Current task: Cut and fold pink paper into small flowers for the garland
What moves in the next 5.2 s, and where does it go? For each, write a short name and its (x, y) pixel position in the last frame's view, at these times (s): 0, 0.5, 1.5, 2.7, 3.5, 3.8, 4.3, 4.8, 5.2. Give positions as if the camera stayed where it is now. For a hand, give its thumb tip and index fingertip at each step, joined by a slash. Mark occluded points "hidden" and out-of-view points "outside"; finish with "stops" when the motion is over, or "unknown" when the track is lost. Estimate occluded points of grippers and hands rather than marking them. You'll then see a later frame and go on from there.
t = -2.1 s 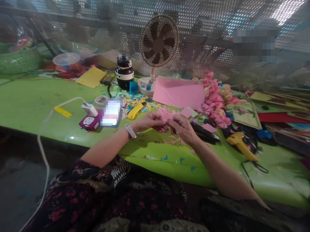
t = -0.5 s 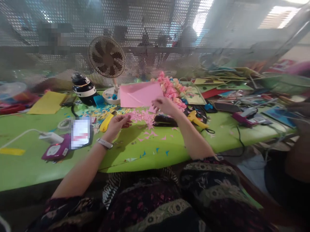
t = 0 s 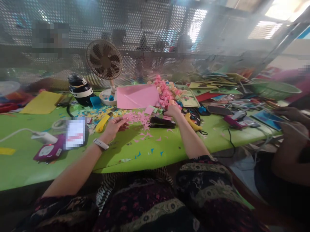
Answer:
black-handled scissors: hidden (165, 105) (137, 120) (136, 122) stops
small folded pink paper: (125, 121) (123, 117) (124, 116) (126, 116) (126, 116) (126, 116) (124, 115) (126, 116) (126, 117)
left hand: (129, 119)/(126, 121) (128, 117)/(125, 120) (124, 113)/(124, 119) (127, 114)/(127, 118) stops

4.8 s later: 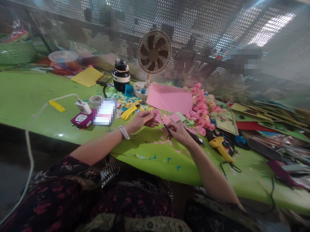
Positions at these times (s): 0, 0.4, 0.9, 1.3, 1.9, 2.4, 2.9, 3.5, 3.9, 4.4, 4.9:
black-handled scissors: (165, 125) (164, 125) (165, 126) (165, 126) (166, 126) (166, 126) (166, 126) (197, 119) (200, 120) (197, 119) (196, 123)
small folded pink paper: (155, 115) (155, 116) (156, 117) (156, 117) (156, 117) (155, 117) (156, 117) (153, 116) (150, 114) (152, 115) (161, 122)
left hand: (158, 114)/(154, 119) (158, 114)/(154, 119) (157, 114)/(154, 118) (157, 114)/(154, 117) (156, 114)/(153, 117) (156, 114)/(153, 117) (156, 114)/(153, 117) (150, 113)/(153, 113) (152, 117)/(154, 112) (154, 118)/(152, 112) (157, 122)/(156, 118)
right hand: (161, 129)/(167, 132) (161, 129)/(167, 132) (161, 129)/(167, 132) (161, 128)/(168, 132) (161, 128)/(167, 132) (162, 128)/(167, 132) (162, 127)/(167, 132) (194, 120)/(197, 122) (197, 121)/(200, 124) (196, 116)/(196, 119) (165, 124)/(164, 128)

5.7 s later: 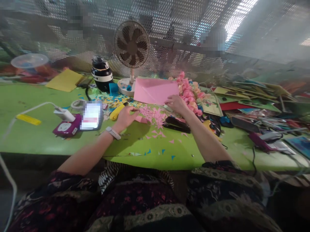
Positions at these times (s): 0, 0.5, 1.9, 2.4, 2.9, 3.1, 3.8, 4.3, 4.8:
small pink paper square: (167, 106) (148, 113) (149, 115) (150, 115) (148, 115) (148, 115) (148, 117) (147, 114) (147, 117)
left hand: (140, 112)/(140, 114) (145, 111)/(146, 112) (149, 115)/(150, 116) (149, 116)/(148, 117) (147, 114)/(145, 117) (147, 113)/(145, 116) (145, 119)/(143, 120) (147, 111)/(145, 115) (146, 115)/(144, 117)
right hand: (165, 105)/(163, 105) (148, 118)/(145, 118) (150, 115)/(153, 114) (152, 113)/(155, 117) (149, 117)/(151, 121) (150, 116)/(151, 120) (149, 117)/(153, 121) (147, 118)/(146, 121) (150, 119)/(147, 116)

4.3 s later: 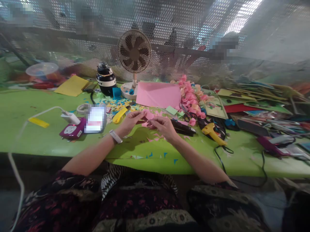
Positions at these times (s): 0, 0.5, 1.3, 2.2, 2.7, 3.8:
left hand: (148, 114)/(147, 117) (148, 117)/(146, 120) (150, 120)/(150, 124) (151, 122)/(153, 123) (153, 123)/(153, 126) (152, 120)/(149, 123)
right hand: (149, 120)/(148, 123) (152, 122)/(148, 119) (151, 122)/(151, 123) (151, 119)/(153, 121) (155, 115)/(157, 121) (152, 119)/(155, 124)

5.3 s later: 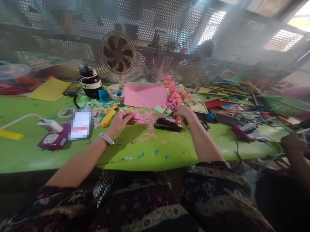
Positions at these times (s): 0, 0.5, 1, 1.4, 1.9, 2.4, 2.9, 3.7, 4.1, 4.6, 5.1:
black-handled scissors: (173, 112) (175, 106) (177, 99) (150, 107) (148, 110) (147, 112) (147, 111) (143, 119) stops
small pink paper square: (135, 115) (134, 115) (133, 114) (139, 118) (139, 118) (141, 118) (141, 118) (131, 111) (132, 111) (134, 112) (134, 112)
left hand: (136, 114)/(134, 116) (136, 115)/(134, 115) (136, 113)/(134, 116) (140, 118)/(139, 122) (141, 118)/(139, 123) (143, 121)/(142, 124) (143, 122)/(142, 126) (132, 109)/(132, 113) (132, 109)/(132, 113) (134, 111)/(135, 115) (135, 111)/(135, 116)

